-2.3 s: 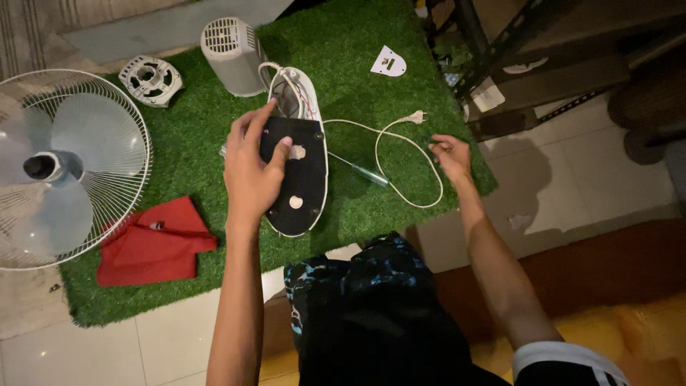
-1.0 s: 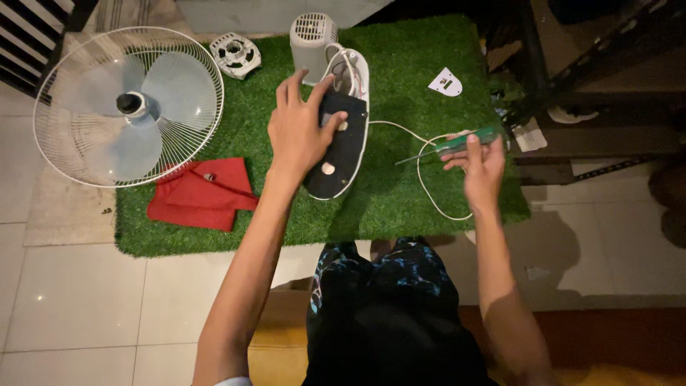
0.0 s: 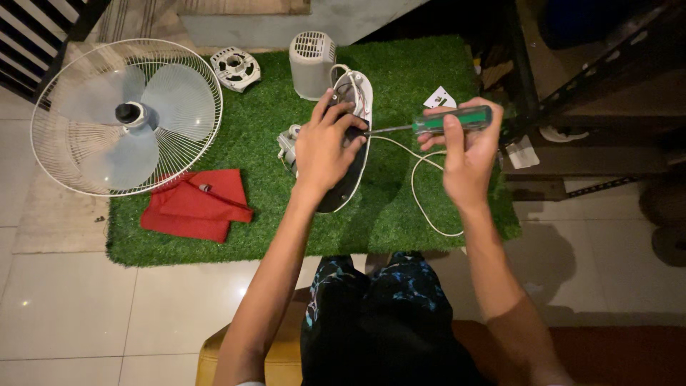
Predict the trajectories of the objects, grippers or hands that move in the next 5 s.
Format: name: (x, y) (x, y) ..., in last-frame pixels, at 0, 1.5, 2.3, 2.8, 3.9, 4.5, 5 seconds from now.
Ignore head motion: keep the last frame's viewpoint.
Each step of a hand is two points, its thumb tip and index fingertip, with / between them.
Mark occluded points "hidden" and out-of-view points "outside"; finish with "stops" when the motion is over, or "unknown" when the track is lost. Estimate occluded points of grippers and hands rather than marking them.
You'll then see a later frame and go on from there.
green-handled screwdriver: (427, 124) (408, 116) (407, 126) (404, 117) (386, 110) stops
right hand: (452, 115)/(463, 104) (436, 122)/(422, 89) (421, 134)/(436, 118) (421, 128)/(428, 104) (402, 113)/(401, 94) (409, 109)/(390, 88) (401, 106)/(392, 85)

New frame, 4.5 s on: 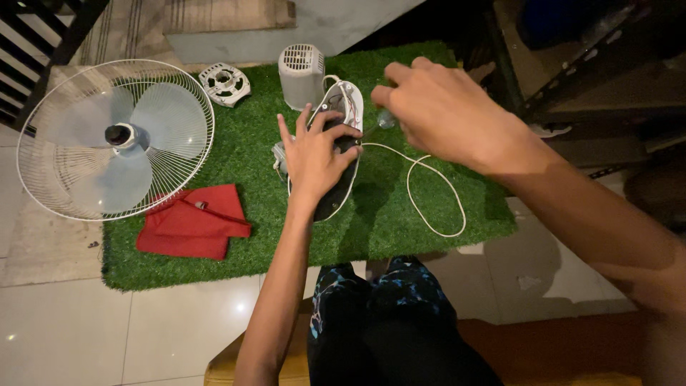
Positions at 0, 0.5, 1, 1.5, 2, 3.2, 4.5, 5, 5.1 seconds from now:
right hand: (406, 118)/(386, 98) (399, 116)/(388, 96) (400, 119)/(393, 95) (388, 129)/(384, 99) (397, 124)/(394, 91) (410, 129)/(413, 107) (410, 126)/(394, 101) (409, 121)/(396, 99) (412, 120)/(390, 100)

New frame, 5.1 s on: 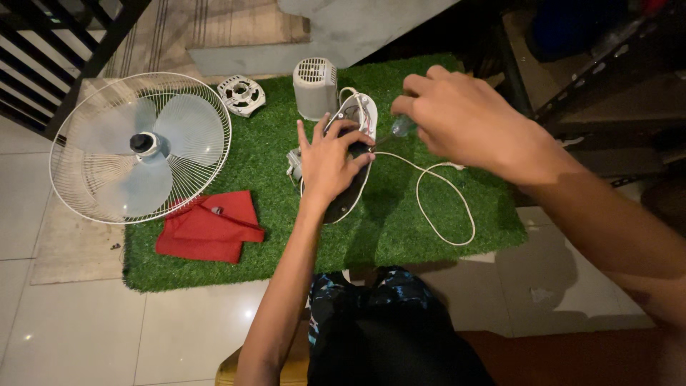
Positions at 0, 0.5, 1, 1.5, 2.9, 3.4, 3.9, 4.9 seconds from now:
green-handled screwdriver: (399, 129) (401, 129) (405, 130) (442, 115) (395, 204) stops
left hand: (372, 159)/(369, 143) (373, 159)/(369, 146) (372, 159)/(369, 146) (374, 158)/(367, 146) (378, 153)/(363, 145) (377, 149)/(360, 144) (363, 136)/(365, 132) (362, 138)/(366, 134)
right hand: (423, 128)/(402, 109) (420, 130)/(405, 110) (418, 132)/(409, 110) (463, 119)/(456, 102) (381, 169)/(379, 149) (370, 159)/(368, 140) (372, 156)/(372, 144) (377, 154)/(371, 145)

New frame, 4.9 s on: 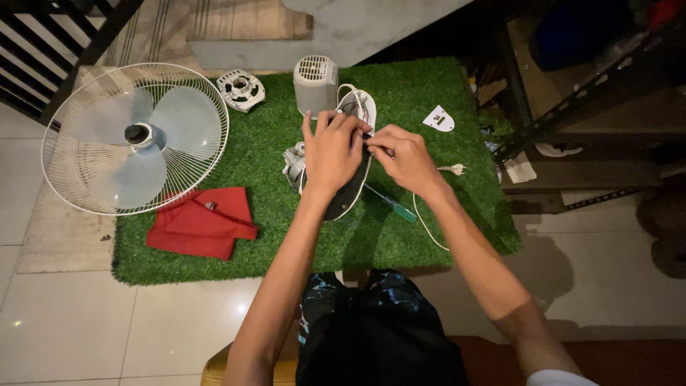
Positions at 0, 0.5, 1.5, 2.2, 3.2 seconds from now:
white fan stand with black base plate, motor and cord: (347, 158) (346, 157) (351, 148) (384, 143) (409, 149)
left hand: (359, 134)/(363, 130) (359, 131)/(363, 128) (361, 120)/(368, 117) (392, 92)/(406, 81) (350, 258)/(346, 248)
right hand: (374, 150)/(368, 141) (384, 150)/(373, 144) (435, 189)/(429, 182) (371, 183)/(393, 134) (418, 185)/(430, 163)

